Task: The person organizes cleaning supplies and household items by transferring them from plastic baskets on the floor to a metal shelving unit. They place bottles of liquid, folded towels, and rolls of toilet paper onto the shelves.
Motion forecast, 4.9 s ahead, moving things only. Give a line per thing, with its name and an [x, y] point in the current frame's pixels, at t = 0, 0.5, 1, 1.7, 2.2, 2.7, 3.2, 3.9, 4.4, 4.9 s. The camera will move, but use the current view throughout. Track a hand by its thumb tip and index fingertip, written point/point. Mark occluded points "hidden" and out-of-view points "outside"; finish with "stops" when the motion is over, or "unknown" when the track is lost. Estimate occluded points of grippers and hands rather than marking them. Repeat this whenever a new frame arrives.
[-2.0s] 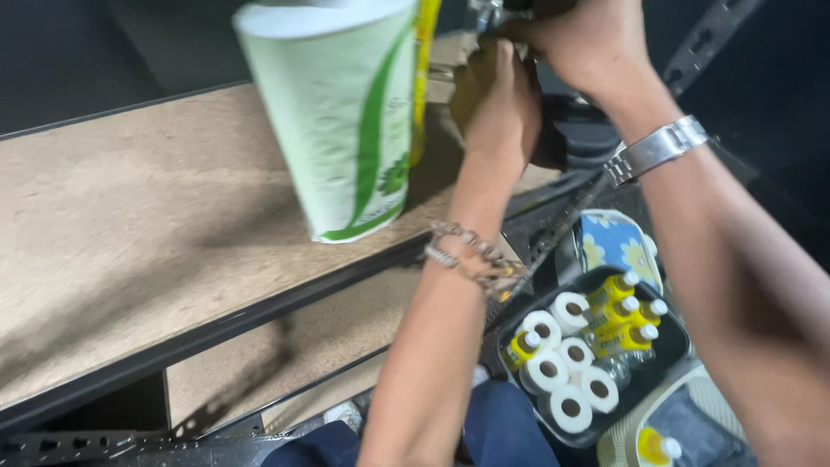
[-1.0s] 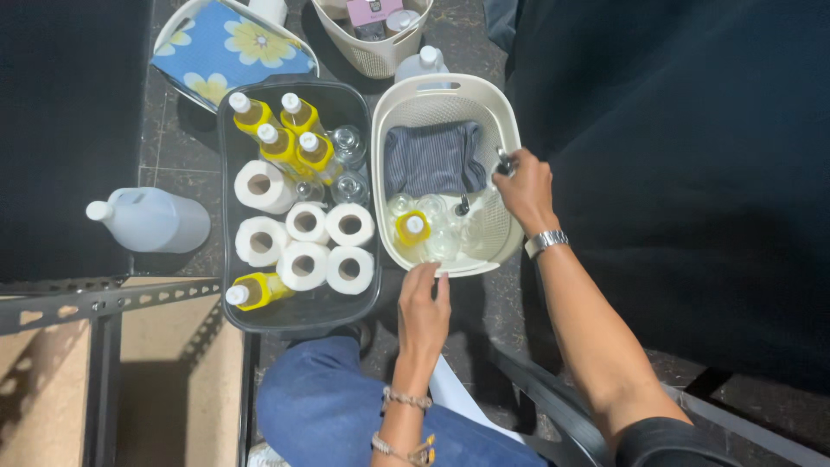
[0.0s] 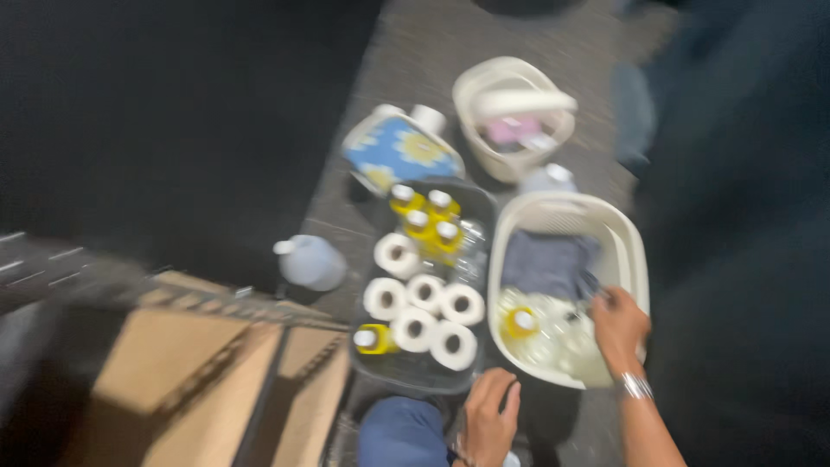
clear pump bottle with black top: hidden outside outside outside outside [601, 333] [588, 302] [584, 297] [584, 316] hidden
left hand: [513, 389]/[513, 384] outside outside outside outside/[190, 411] [564, 368]/[558, 335] [540, 364]/[538, 350] [545, 403]/[546, 376] [546, 406]/[547, 382] [290, 421]/[282, 387]
right hand: [598, 300]/[602, 290] [235, 398]/[228, 390] outside outside [412, 414]/[450, 365] [581, 340]/[600, 312] [574, 308]/[580, 305] [585, 300]/[585, 301] [577, 313]/[579, 293] [426, 263]/[427, 254]

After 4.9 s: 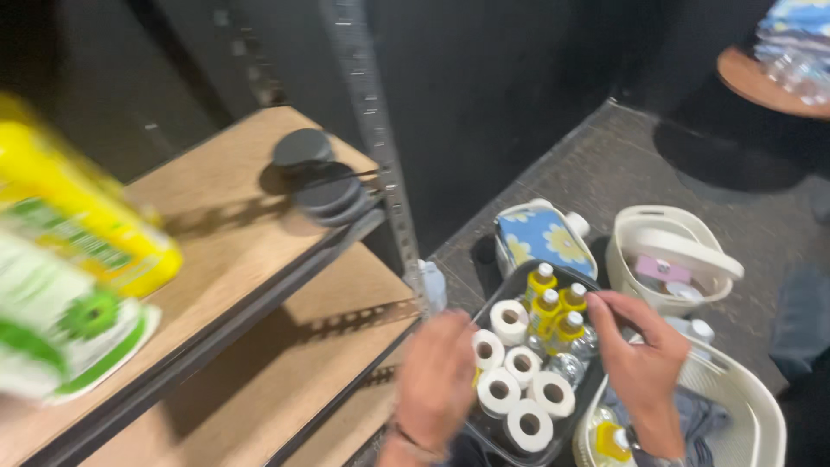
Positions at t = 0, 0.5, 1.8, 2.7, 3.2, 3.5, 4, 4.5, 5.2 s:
round jar with black lid: [328, 192] [329, 185] [324, 174] [694, 352] [660, 396] [636, 393] stops
round jar with black lid: [338, 211] [338, 211] [338, 211] [338, 211] [338, 211] [338, 211] [338, 211] [338, 211] [353, 182]
left hand: [477, 361]/[477, 337] [339, 210]/[309, 187] [311, 198]/[285, 169] [670, 368]/[664, 335] [631, 439]/[636, 421] [634, 454]/[647, 441] [625, 417]/[637, 410] [322, 268]/[332, 256] [347, 201]/[327, 182]
right hand: [596, 307]/[598, 301] [337, 239]/[356, 173] [307, 227]/[324, 145] [664, 382]/[713, 342] [640, 409]/[680, 392] [619, 410]/[651, 396] [657, 376]/[666, 378] [531, 244]/[532, 239] [334, 217]/[369, 154]

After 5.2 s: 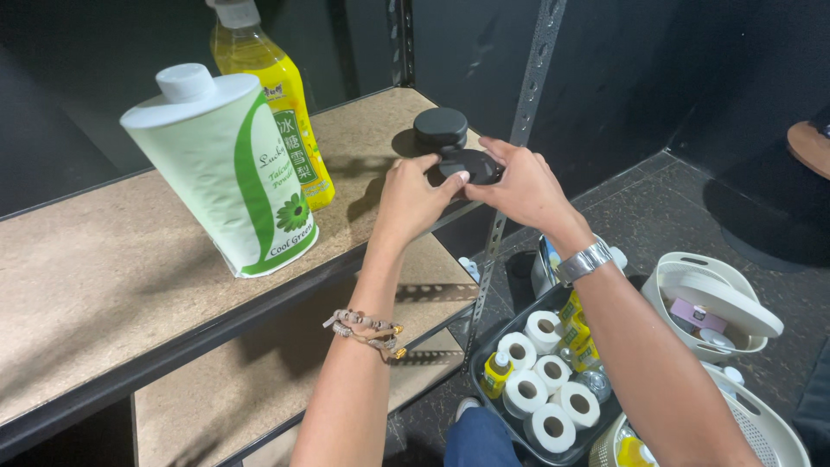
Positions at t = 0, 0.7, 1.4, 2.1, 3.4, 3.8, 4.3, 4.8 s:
round jar with black lid: [468, 169] [646, 337] [690, 442] [680, 456] hidden hidden hidden hidden
round jar with black lid: [440, 126] [440, 126] hidden hidden [415, 134] stops
left hand: [465, 183]/[441, 165] [613, 354]/[596, 323] outside outside [392, 129]/[393, 126] [392, 143]/[398, 140] [396, 144]/[398, 136] [392, 142]/[394, 134]
right hand: [452, 193]/[485, 147] [623, 374]/[648, 312] [667, 462]/[696, 444] [684, 465]/[680, 460] [409, 161]/[431, 108] [413, 168]/[431, 112] [404, 167]/[436, 116] [399, 164]/[430, 112]

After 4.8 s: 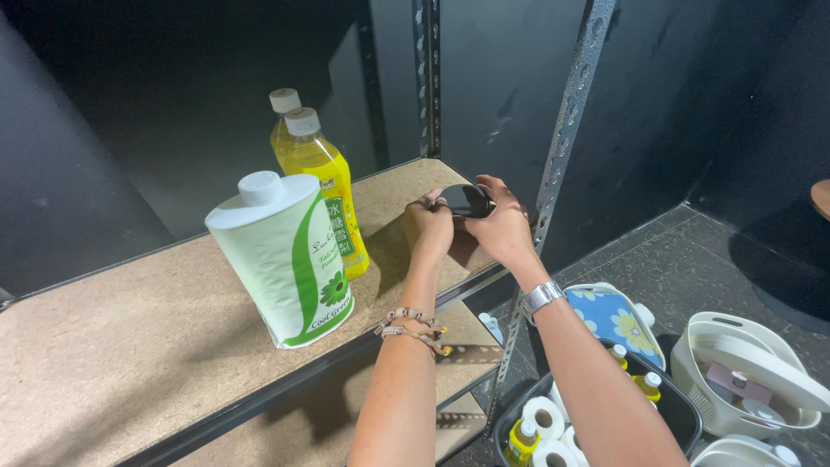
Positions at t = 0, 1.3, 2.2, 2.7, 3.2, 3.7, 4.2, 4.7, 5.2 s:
round jar with black lid: [464, 202] [777, 466] outside outside outside outside stops
left hand: [442, 206]/[442, 198] outside/[731, 460] outside outside outside outside [495, 252]/[488, 233] [479, 226]/[469, 220] [480, 229]/[460, 218]
right hand: [452, 226]/[478, 182] outside/[792, 462] outside outside outside outside [529, 281]/[534, 255] [488, 241]/[494, 199] [493, 242]/[499, 203]

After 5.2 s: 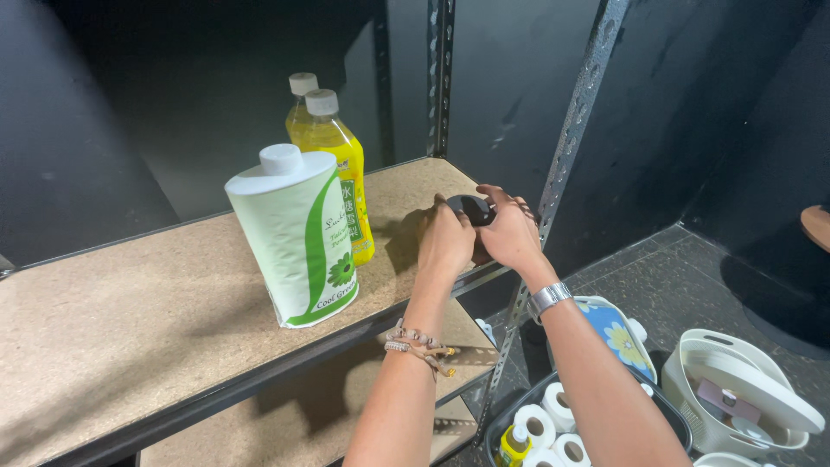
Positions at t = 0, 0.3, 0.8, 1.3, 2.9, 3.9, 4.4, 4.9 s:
round jar with black lid: [469, 210] [468, 213] [619, 308] outside hidden hidden hidden hidden
white and green talcum powder bottle: [298, 239] [298, 239] [298, 239] [298, 239] [298, 239] [346, 220] [579, 323] outside
left hand: [458, 219]/[439, 208] [458, 217]/[440, 207] [584, 312]/[564, 280] outside [544, 417]/[530, 396] [346, 282]/[320, 254] [519, 375]/[507, 322] outside
right hand: [472, 235]/[481, 196] [468, 232]/[478, 197] [593, 345]/[645, 260] outside [642, 364]/[645, 363] [365, 268]/[378, 228] [573, 366]/[597, 304] outside

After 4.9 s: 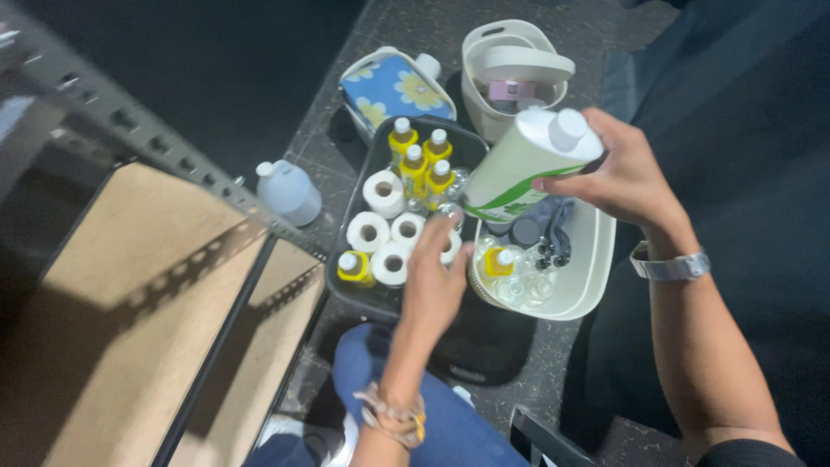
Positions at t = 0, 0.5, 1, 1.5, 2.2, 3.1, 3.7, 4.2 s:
white and green talcum powder bottle: [529, 166] [549, 184] [533, 184] [530, 184] [519, 176] stops
left hand: [465, 259]/[461, 223] [493, 324]/[494, 314] [489, 324]/[488, 314] [491, 324]/[488, 314] [363, 311]/[358, 300] outside outside outside
right hand: [540, 193]/[564, 155] [549, 199]/[558, 172] [533, 201]/[542, 173] [532, 205]/[539, 170] [515, 117]/[519, 113] outside outside outside

